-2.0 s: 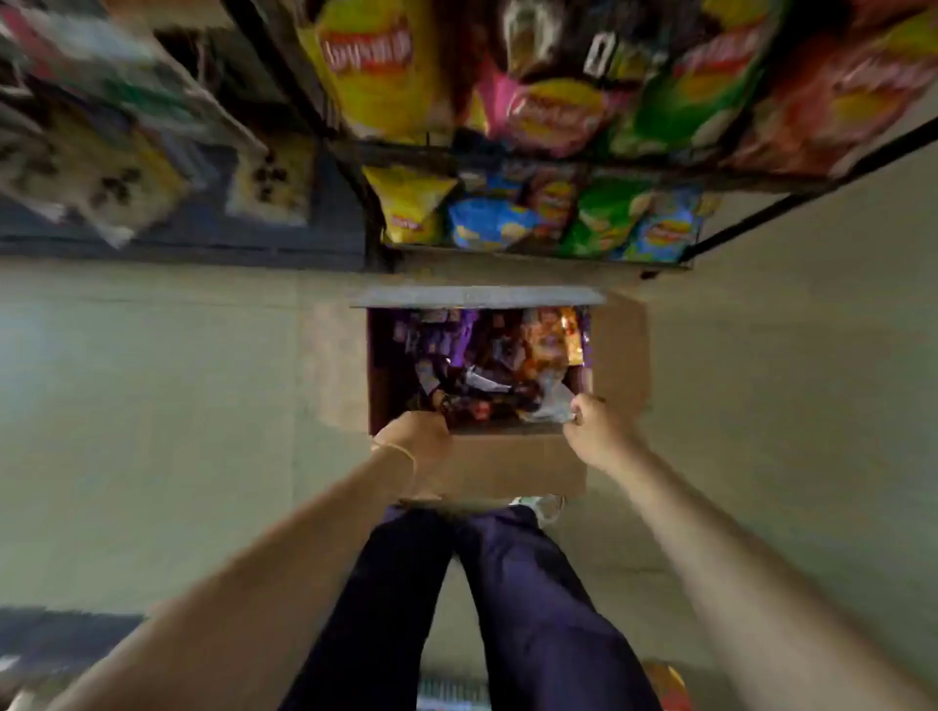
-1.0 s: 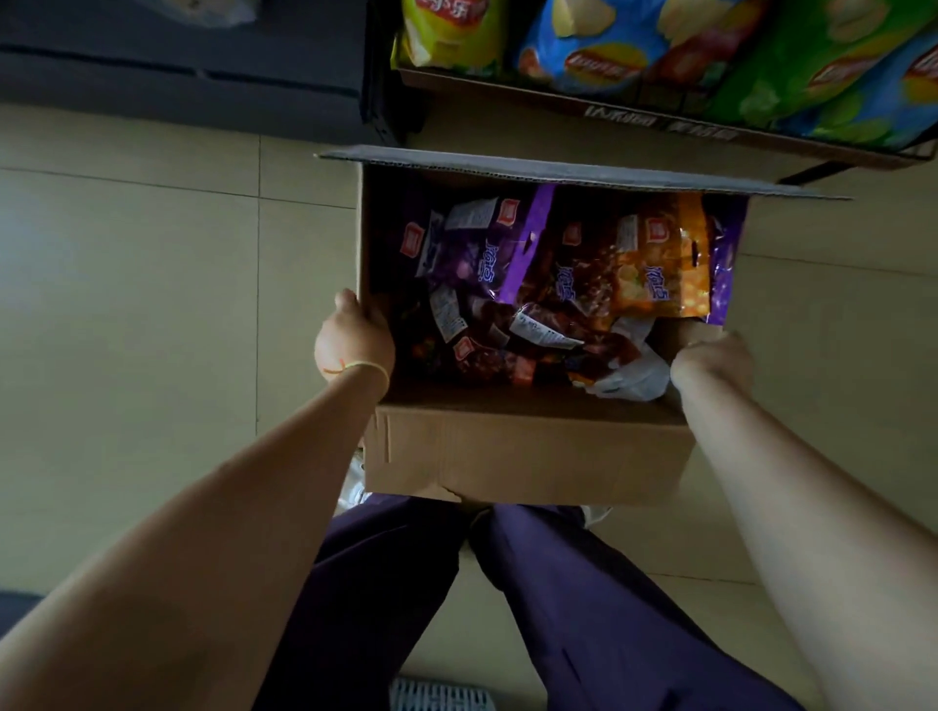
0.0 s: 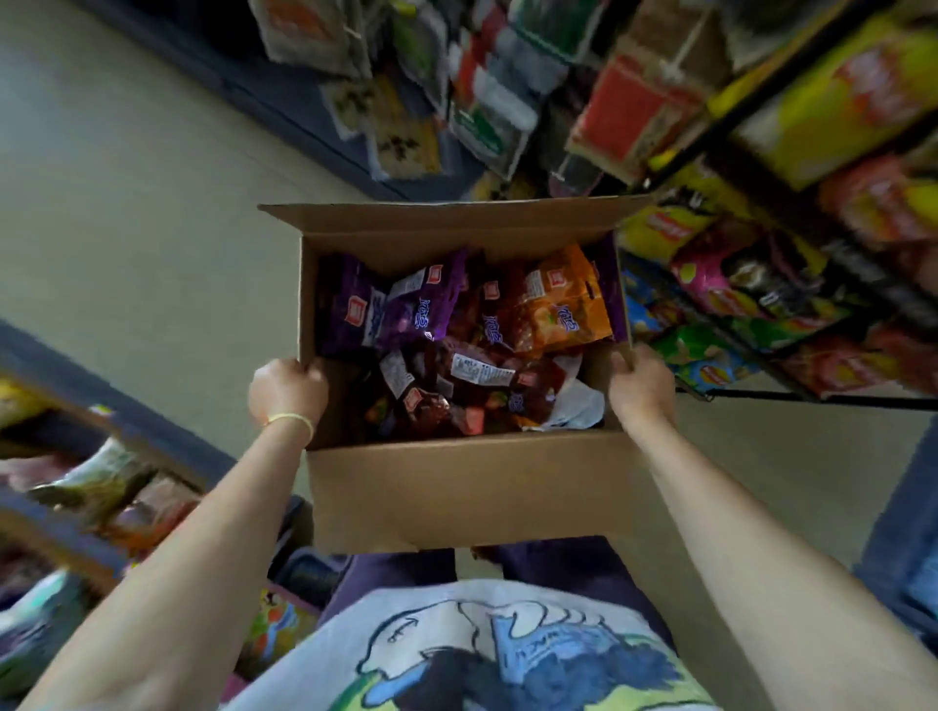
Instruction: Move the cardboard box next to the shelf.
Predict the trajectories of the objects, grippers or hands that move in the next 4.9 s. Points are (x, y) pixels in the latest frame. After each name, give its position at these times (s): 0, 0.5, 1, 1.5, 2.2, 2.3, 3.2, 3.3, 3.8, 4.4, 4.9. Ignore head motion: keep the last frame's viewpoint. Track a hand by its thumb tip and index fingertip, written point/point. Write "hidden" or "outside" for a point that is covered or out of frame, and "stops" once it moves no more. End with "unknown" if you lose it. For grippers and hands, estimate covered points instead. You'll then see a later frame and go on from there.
open cardboard box: (469, 359) (282, 207) outside outside outside outside outside outside outside outside outside
dark red candy packet: (495, 384) (495, 384) (495, 384) (495, 384) (495, 384) (495, 384) (495, 384) (495, 384) (495, 384) (495, 384) outside
left hand: (313, 362)/(301, 382) outside/(3, 310) outside outside outside outside unknown
right hand: (620, 350)/(619, 362) (419, 97)/(433, 126) outside outside outside outside unknown

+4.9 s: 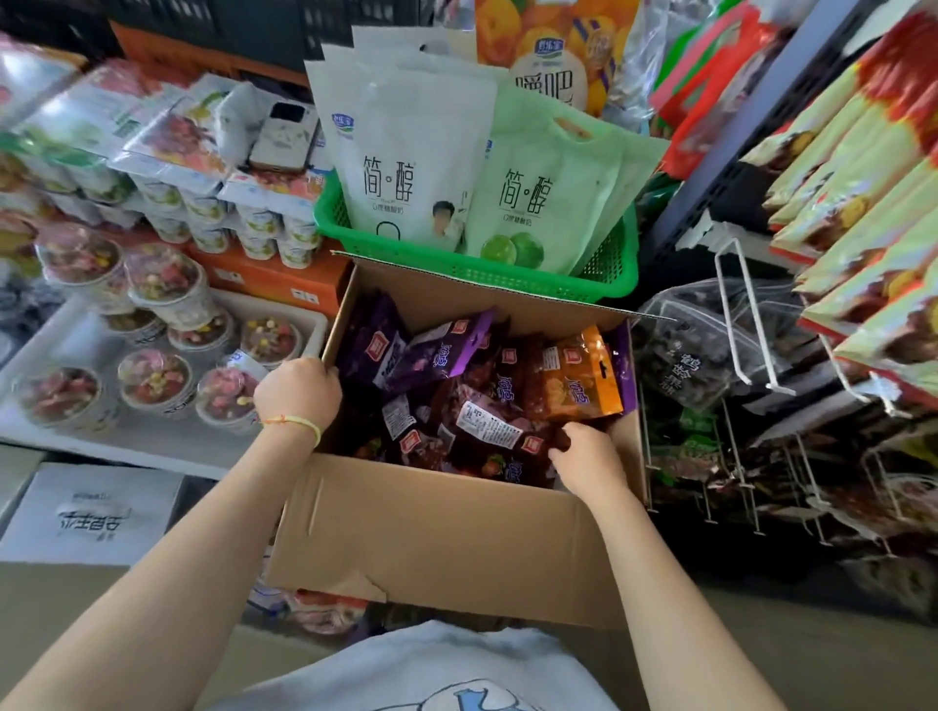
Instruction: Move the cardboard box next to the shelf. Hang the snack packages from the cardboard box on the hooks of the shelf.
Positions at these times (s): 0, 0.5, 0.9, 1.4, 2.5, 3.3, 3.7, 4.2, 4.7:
dark red candy packet: (498, 437) (519, 403) (538, 406) (836, 433) outside outside stops
left hand: (328, 364)/(309, 375) (500, 430)/(498, 359) (588, 313)/(597, 348) outside outside outside (708, 443)/(718, 455) (531, 434)/(509, 449) (537, 435)/(511, 397)
right hand: (547, 445)/(553, 440) (562, 350)/(551, 341) (743, 331)/(701, 343) outside outside outside (750, 452)/(743, 465) (613, 419)/(592, 372) (577, 408)/(579, 414)

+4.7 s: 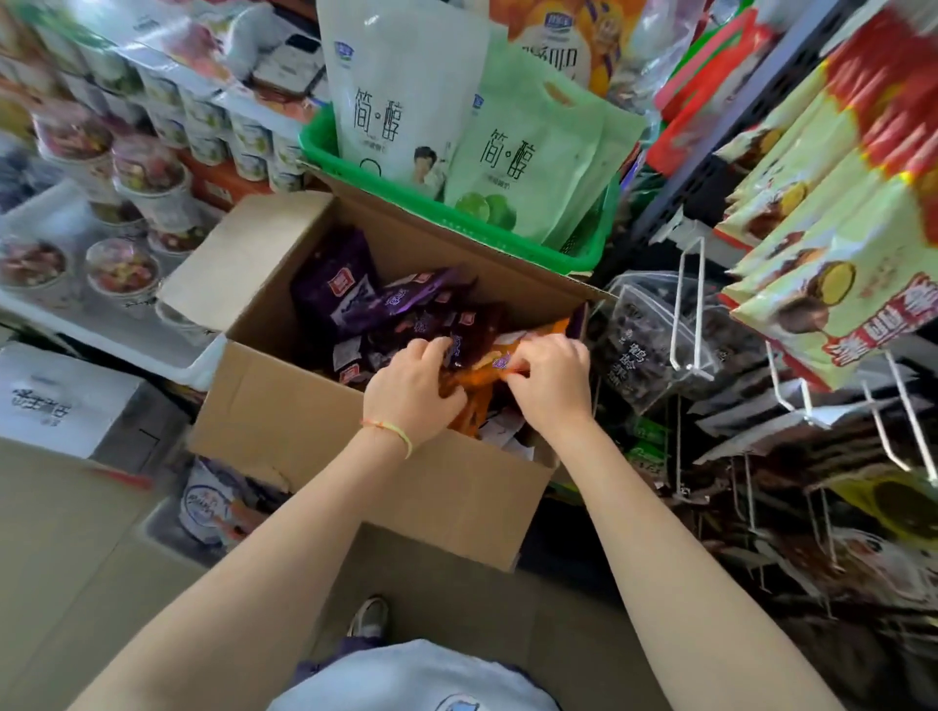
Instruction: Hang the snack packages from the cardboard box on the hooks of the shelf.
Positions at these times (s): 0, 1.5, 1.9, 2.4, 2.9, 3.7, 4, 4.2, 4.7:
orange candy packet: (506, 356) outside outside outside stops
dark red candy packet: (469, 331) (469, 331) (469, 331) (469, 331) (469, 331) (467, 345) (534, 351) (600, 397) (862, 507)
left hand: (463, 382)/(449, 344) outside outside (717, 413)/(721, 423) (413, 373)/(403, 385) (465, 365)/(445, 312) (540, 306)/(547, 308) (652, 313)/(660, 333) outside
right hand: (509, 366)/(510, 372) outside outside (771, 429)/(762, 434) (486, 391)/(496, 369) (469, 314)/(456, 326) (601, 316)/(592, 351) (728, 369)/(709, 404) outside

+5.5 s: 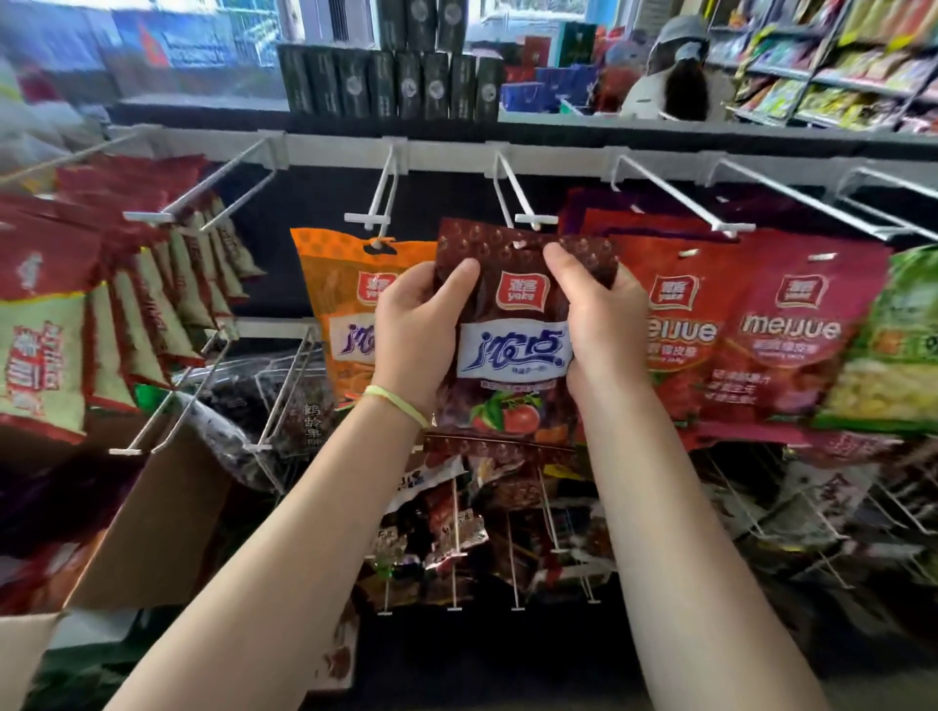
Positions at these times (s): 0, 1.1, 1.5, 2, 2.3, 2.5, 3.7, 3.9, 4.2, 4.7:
dark red candy packet: (516, 334) hidden hidden hidden hidden hidden (547, 299) stops
orange candy packet: (68, 573) (68, 573) (61, 569) outside outside outside (391, 347) (391, 352) (383, 325) (366, 326)
left hand: (471, 265)/(472, 291) outside outside outside outside outside (370, 324)/(364, 316) (372, 329)/(366, 328) (348, 367)/(336, 362) (38, 520)/(55, 532)
right hand: (546, 252)/(548, 262) outside (43, 569)/(73, 565) outside outside outside (436, 240)/(426, 266) (432, 247)/(426, 276) (433, 297)/(463, 295) (58, 518)/(51, 549)

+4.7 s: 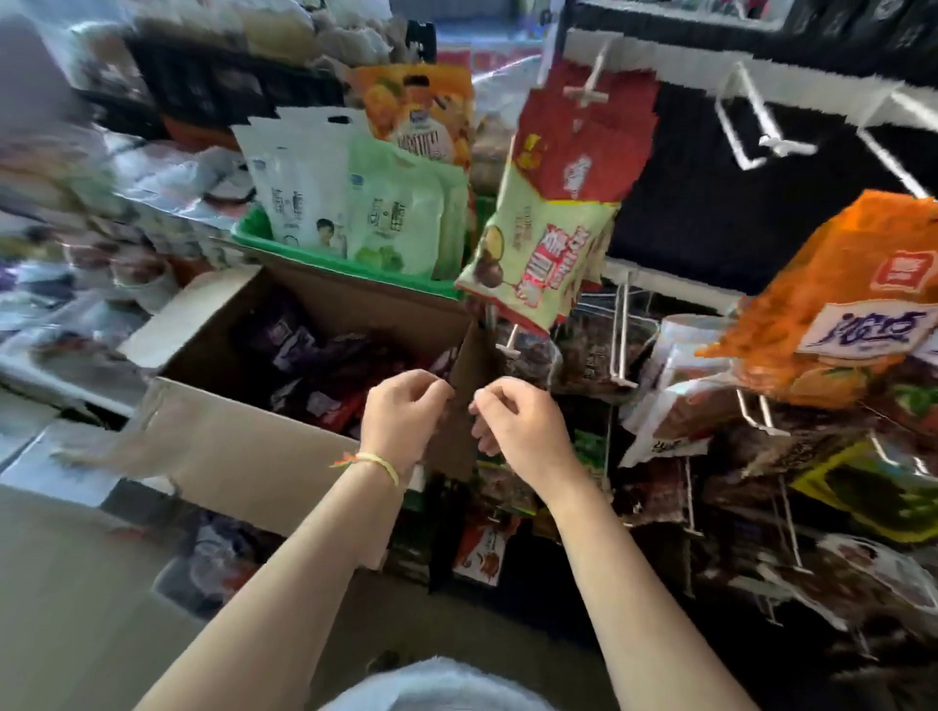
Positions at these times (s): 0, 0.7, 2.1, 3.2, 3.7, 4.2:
orange candy packet: (843, 308) (843, 308) (843, 308) (843, 308) (827, 266) (830, 279)
purple candy packet: (344, 356) (351, 357) (612, 443) outside outside outside
left hand: (442, 387)/(450, 400) (299, 380)/(287, 409) (654, 361)/(656, 376) outside (874, 300)/(905, 215) (684, 370)/(672, 368)
right hand: (481, 393)/(473, 416) (334, 363)/(339, 338) (699, 390)/(680, 384) outside outside (748, 385)/(724, 384)

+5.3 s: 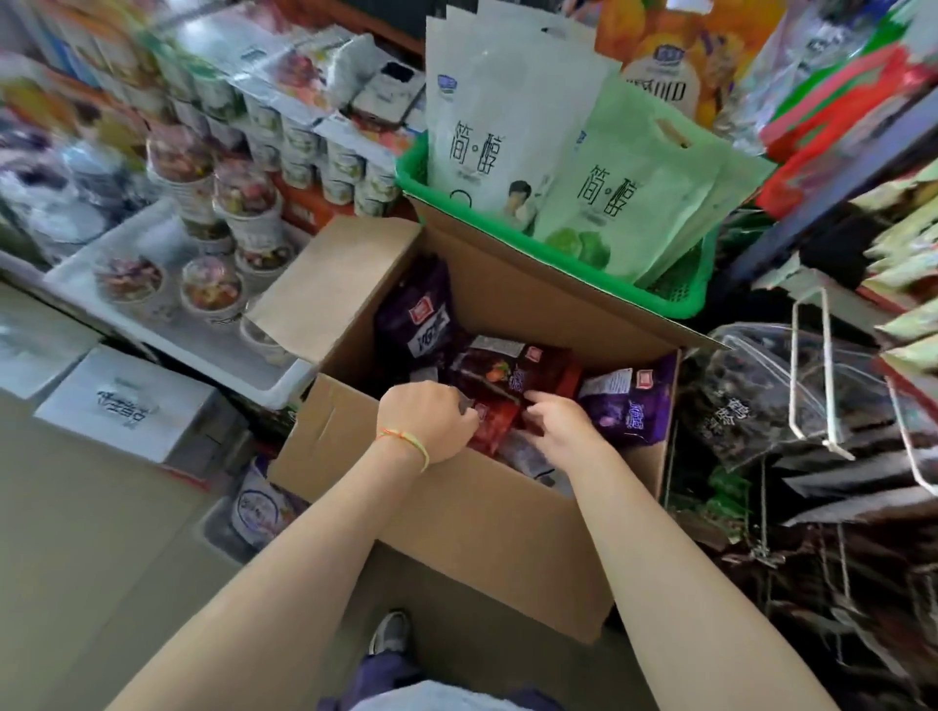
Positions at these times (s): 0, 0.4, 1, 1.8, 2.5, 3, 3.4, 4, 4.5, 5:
dark red candy packet: (513, 374) (540, 347) (828, 545) outside outside outside stops
bright red candy packet: (491, 422) (491, 422) (491, 422) (491, 422) (491, 422) (491, 422) (491, 422) (510, 390) (525, 371) (750, 519)
left hand: (474, 398)/(450, 414) (546, 384)/(543, 317) (892, 447)/(882, 487) outside outside outside (571, 428)/(550, 461) (458, 407)/(436, 438) (524, 384)/(523, 369) (866, 454)/(860, 479)
right hand: (531, 417)/(519, 394) (589, 347)/(552, 319) outside/(935, 473) outside outside outside (681, 463)/(675, 476) (491, 421)/(472, 424) (619, 352)/(559, 352) outside/(901, 464)

